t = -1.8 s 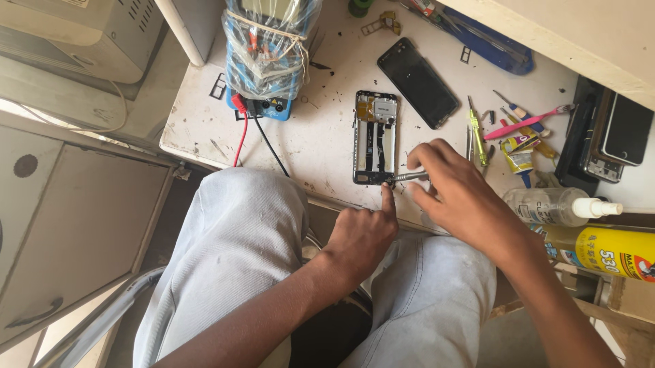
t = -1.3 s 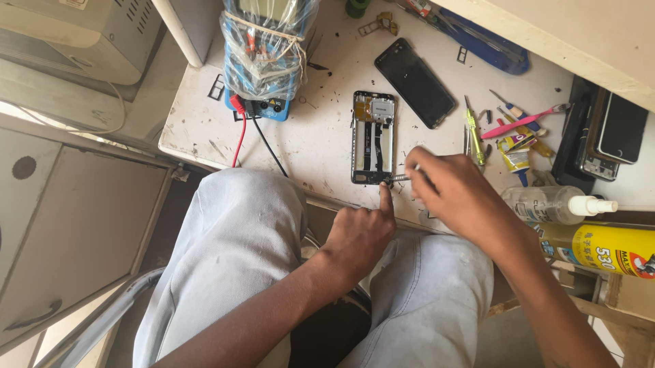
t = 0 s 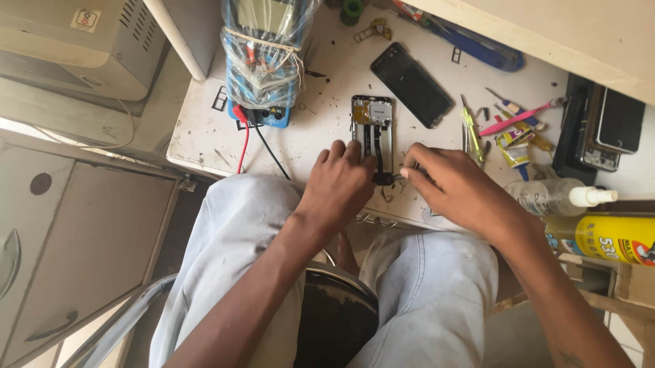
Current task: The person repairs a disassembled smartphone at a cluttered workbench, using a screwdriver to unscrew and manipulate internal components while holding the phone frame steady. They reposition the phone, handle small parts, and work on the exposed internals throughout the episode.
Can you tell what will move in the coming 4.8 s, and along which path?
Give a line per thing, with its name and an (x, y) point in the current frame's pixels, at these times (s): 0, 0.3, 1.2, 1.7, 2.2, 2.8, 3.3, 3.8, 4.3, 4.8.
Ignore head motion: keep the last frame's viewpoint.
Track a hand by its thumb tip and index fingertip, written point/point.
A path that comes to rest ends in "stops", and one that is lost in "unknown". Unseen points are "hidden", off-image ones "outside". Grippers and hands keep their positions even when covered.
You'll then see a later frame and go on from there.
disassembled smartphone frame: (372, 140) (373, 141) (370, 152) stops
silver precision screwdriver: (411, 174) (411, 176) (420, 176) (435, 179) (434, 178) (428, 178) (425, 190) stops
left hand: (364, 182)/(368, 173) (366, 182)/(371, 179) (378, 193)/(371, 188) (380, 187)/(370, 187) (364, 181)/(368, 175) (370, 176)/(367, 173) (374, 181)/(370, 175) (379, 190)/(379, 183) (375, 199)/(376, 189) (377, 182)/(375, 179)
right hand: (405, 174)/(414, 172) (407, 176)/(409, 171) (412, 180)/(423, 173) (438, 183)/(433, 180) (439, 183)/(434, 179) (430, 181)/(426, 177) (431, 191)/(429, 194) (436, 189)/(433, 192) stops

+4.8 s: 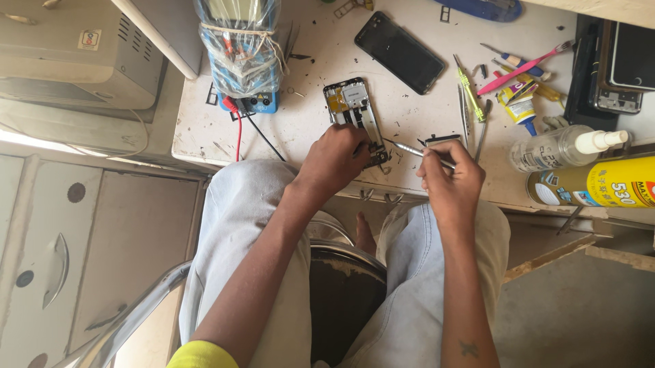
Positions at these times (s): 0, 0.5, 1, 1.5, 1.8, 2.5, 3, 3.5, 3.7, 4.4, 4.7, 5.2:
silver precision screwdriver: (418, 152) (417, 158) (417, 157) (417, 157) (418, 157) (417, 159) (418, 160) (427, 149) (430, 142) (431, 137) (435, 134) (441, 131)
left hand: (366, 149)/(365, 147) (362, 149)/(362, 144) (363, 150)/(361, 145) (365, 149)/(364, 140) (365, 140)/(365, 136) (365, 139)/(369, 130) (373, 148)/(374, 139) (375, 157)/(370, 141) (351, 126)/(350, 120) (362, 124)/(367, 108) (385, 65)/(377, 62) (351, 56)/(354, 54)
right hand: (427, 151)/(425, 155) (422, 160)/(420, 157) (421, 158)/(420, 156) (423, 157)/(422, 156) (423, 156)/(421, 156) (423, 159)/(420, 158) (423, 158)/(420, 158) (448, 150)/(442, 153) (457, 146)/(449, 149) (455, 141)/(448, 143) (457, 136)/(449, 139) (460, 132)/(453, 134)

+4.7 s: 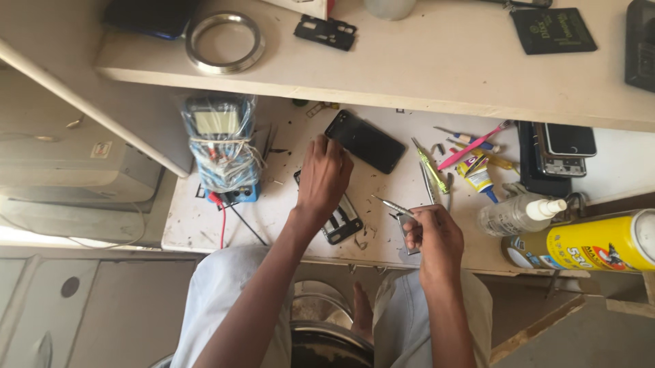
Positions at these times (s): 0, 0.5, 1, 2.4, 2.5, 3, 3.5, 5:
left hand: (347, 154)/(340, 153) (315, 150)/(318, 148) (328, 223)/(323, 214) (340, 152)/(338, 137) (342, 152)/(340, 140) (353, 143)/(355, 135) (330, 148)/(331, 145) (322, 248)/(328, 233)

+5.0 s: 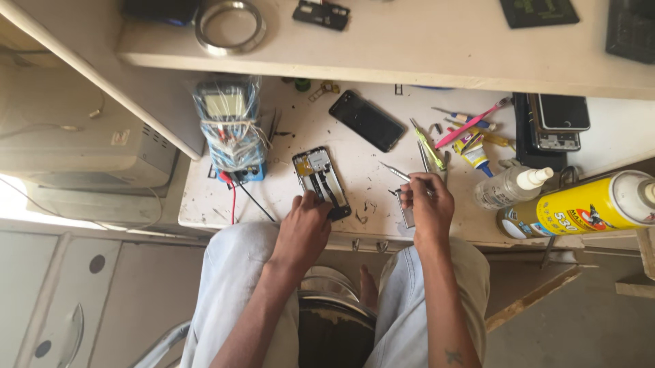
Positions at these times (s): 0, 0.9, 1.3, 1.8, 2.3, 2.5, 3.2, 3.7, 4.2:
left hand: (324, 221)/(330, 208) (323, 231)/(326, 217) (325, 234)/(329, 218) (326, 238)/(331, 232) (326, 226)/(328, 218) (326, 224)/(326, 214) (322, 224)/(328, 213) (325, 228)/(330, 214) (326, 228)/(317, 205)
right hand: (414, 180)/(410, 177) (411, 181)/(407, 179) (412, 180)/(407, 179) (411, 180)/(405, 178) (412, 178)/(408, 177) (413, 179)/(409, 176) (400, 182)/(407, 180) (391, 187)/(400, 184) (413, 179)/(421, 184)

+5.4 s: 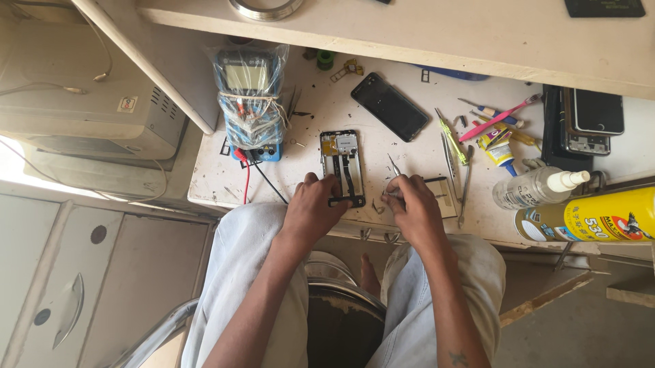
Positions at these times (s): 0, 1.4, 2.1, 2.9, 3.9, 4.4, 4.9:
left hand: (347, 207)/(335, 193) (359, 210)/(330, 185) (360, 209)/(330, 183) (355, 209)/(331, 188) (350, 217)/(334, 194) (346, 243)/(342, 218) (333, 266)/(319, 220)

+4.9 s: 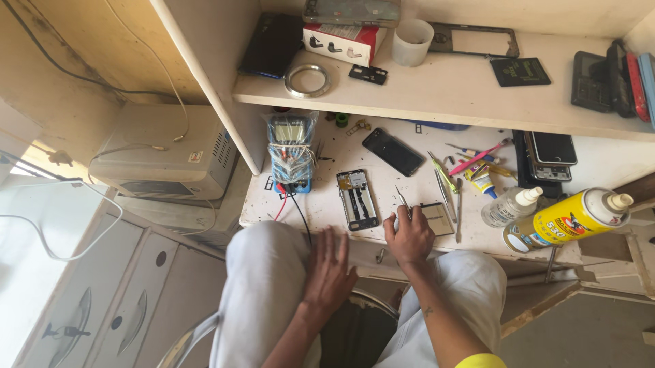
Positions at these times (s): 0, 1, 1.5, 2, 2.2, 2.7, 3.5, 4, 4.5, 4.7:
silver precision screwdriver: (404, 202) (414, 227) (396, 235) (392, 227) (378, 220) (389, 211) (367, 224) (371, 219) (365, 223) hidden
left hand: (354, 271)/(341, 233) (347, 279)/(331, 231) (342, 235)/(337, 218) (351, 242)/(351, 220) (350, 241)/(351, 225) (342, 230)/(333, 218) (341, 222)/(333, 246) (341, 222)/(335, 244) (342, 223)/(336, 241) (342, 224)/(334, 237)
right hand: (392, 212)/(399, 213) (413, 248)/(404, 231) (397, 259)/(389, 243) (395, 251)/(385, 237) (380, 240)/(371, 229) (384, 224)/(379, 217) (375, 244)/(359, 221) (374, 236)/(361, 218) (370, 242)/(362, 226) (402, 219)/(394, 211)

